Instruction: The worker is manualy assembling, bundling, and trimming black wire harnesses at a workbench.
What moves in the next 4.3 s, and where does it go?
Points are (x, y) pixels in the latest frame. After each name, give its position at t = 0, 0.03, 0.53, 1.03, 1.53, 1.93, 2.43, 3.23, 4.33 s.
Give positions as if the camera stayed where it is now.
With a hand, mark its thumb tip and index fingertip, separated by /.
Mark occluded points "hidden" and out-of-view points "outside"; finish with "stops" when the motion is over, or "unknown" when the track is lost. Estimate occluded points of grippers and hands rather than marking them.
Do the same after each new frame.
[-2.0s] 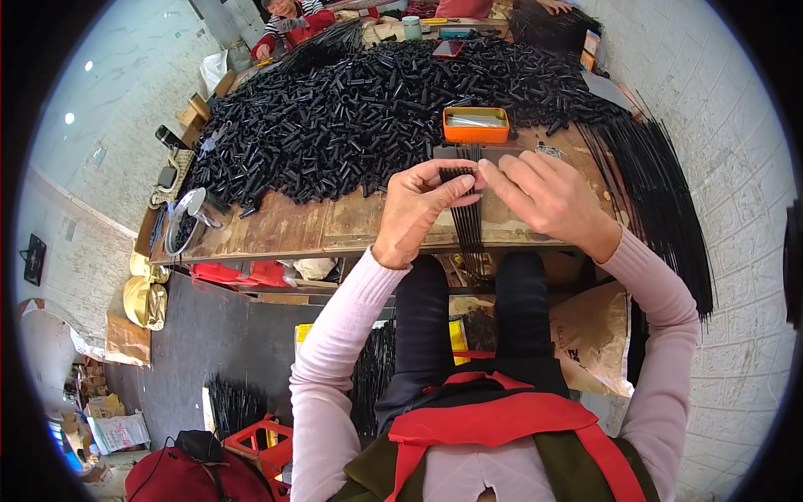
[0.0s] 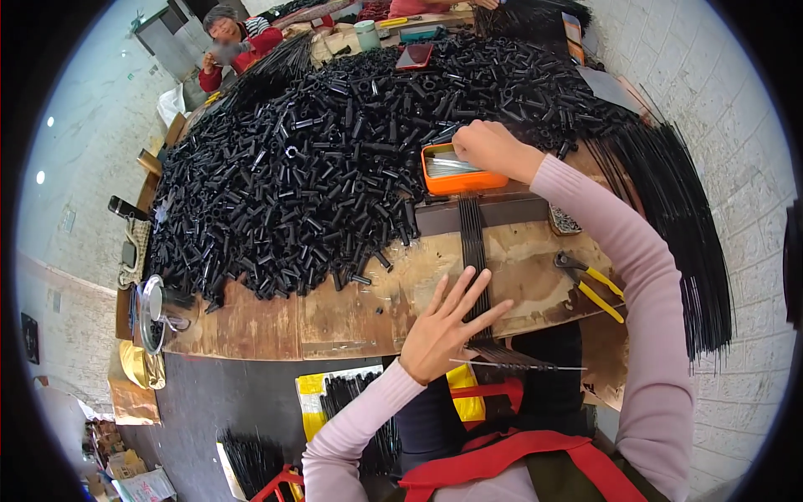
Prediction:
thin silver wire: hidden hidden (467, 163) (466, 197) (464, 198) (460, 199) stops
left hand: (472, 345)/(509, 298) (468, 345)/(508, 298) (489, 340)/(509, 292) (486, 344)/(505, 295) (480, 345)/(504, 292) (488, 343)/(503, 294) unknown
right hand: (466, 148)/(469, 150) (465, 148)/(468, 150) (468, 153)/(466, 153) (506, 199)/(491, 190) (501, 200)/(485, 192) (497, 199)/(481, 192) (496, 199)/(480, 190) (479, 196)/(473, 189) (493, 189)/(487, 187)

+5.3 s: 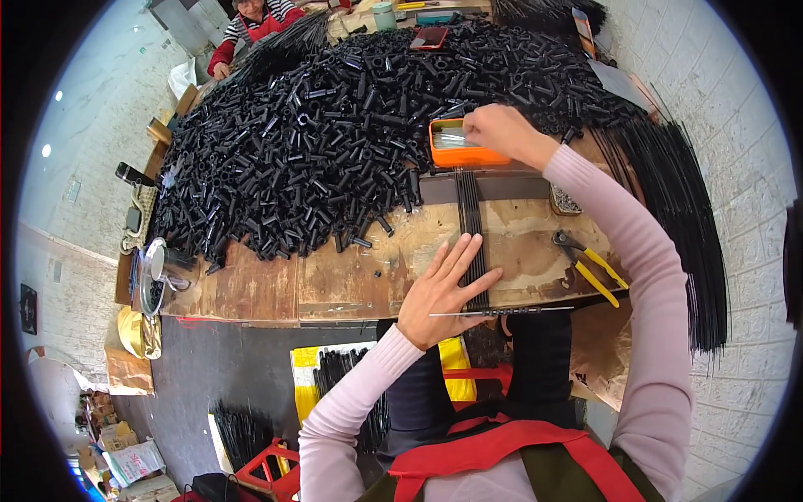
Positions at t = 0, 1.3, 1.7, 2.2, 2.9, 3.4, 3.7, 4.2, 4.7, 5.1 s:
bundle of thin black rods: (473, 238) (469, 296) (469, 300) (469, 300) (469, 301) (471, 301) (472, 289) (537, 246) (531, 270) (582, 291)
left hand: (485, 319)/(501, 269) (457, 303)/(494, 275) (456, 303)/(495, 275) unknown
right hand: (470, 129)/(470, 126) (507, 178)/(486, 170) (498, 173)/(479, 168) (508, 175)/(488, 170) (494, 173)/(484, 168) (491, 170)/(482, 163) (516, 244)/(488, 198) (534, 289)/(511, 288) (626, 311)/(705, 296) (616, 129)/(584, 165)

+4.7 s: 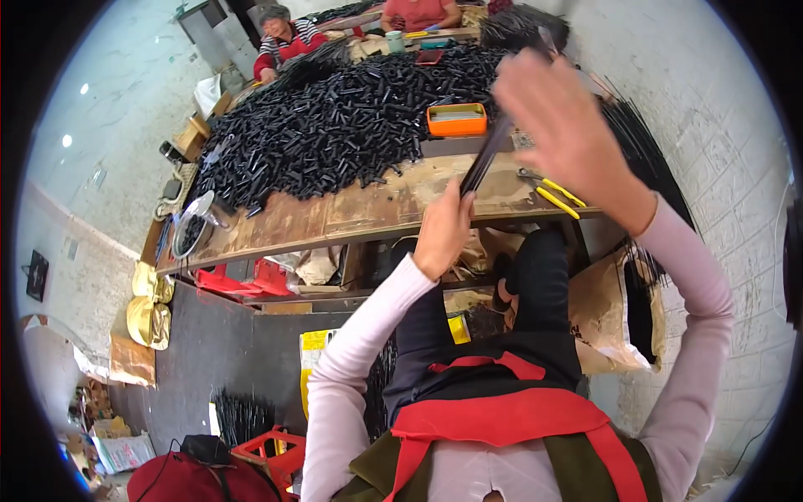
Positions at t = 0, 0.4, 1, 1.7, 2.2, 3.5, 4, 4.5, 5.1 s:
bundle of thin black rods: (487, 153) (522, 159) (484, 260) (464, 243) (472, 247) (479, 311) stops
thin silver wire: (454, 130) (454, 130) (454, 130) (510, 182) (512, 183) (466, 251) (464, 252) (467, 253) (472, 253)
left hand: (473, 198)/(473, 199) (480, 187)/(478, 145) (481, 336)/(485, 320) (477, 249)/(477, 232) (474, 252)/(485, 237) (483, 273)/(487, 263) stops
right hand: (524, 125)/(523, 72) (510, 64)/(499, 86) (482, 277)/(474, 285) (521, 196)/(522, 190) (509, 175)/(513, 177) (520, 267)/(494, 250) stops

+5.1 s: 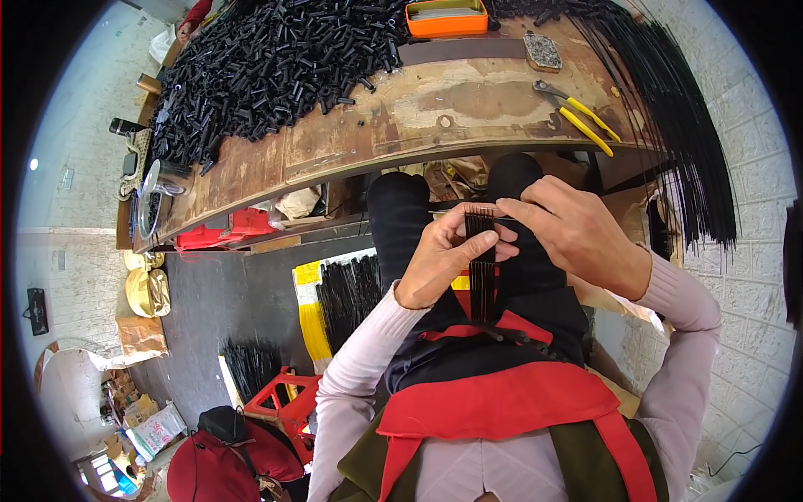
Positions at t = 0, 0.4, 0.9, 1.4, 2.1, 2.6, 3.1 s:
bundle of thin black rods: (483, 279) (485, 275) (481, 269) (481, 270) (482, 270) (487, 264) (489, 250)
thin silver wire: hidden hidden (500, 216) (500, 217) (501, 218) (500, 213) (485, 198)
thin silver wire: (477, 216) (482, 216) (495, 210) (489, 212) (486, 211) (495, 206) (483, 191)
left hand: (495, 233)/(498, 213) (498, 234)/(503, 214) (495, 232)/(499, 209) (494, 232)/(499, 208) (497, 232)/(503, 209) (496, 232)/(500, 206) (432, 187)/(448, 177)
right hand: (538, 228)/(511, 204) (533, 230)/(507, 203) (558, 232)/(540, 203) (562, 234)/(544, 212) (557, 224)/(533, 203) (492, 273)/(485, 249) (478, 246)/(474, 240)

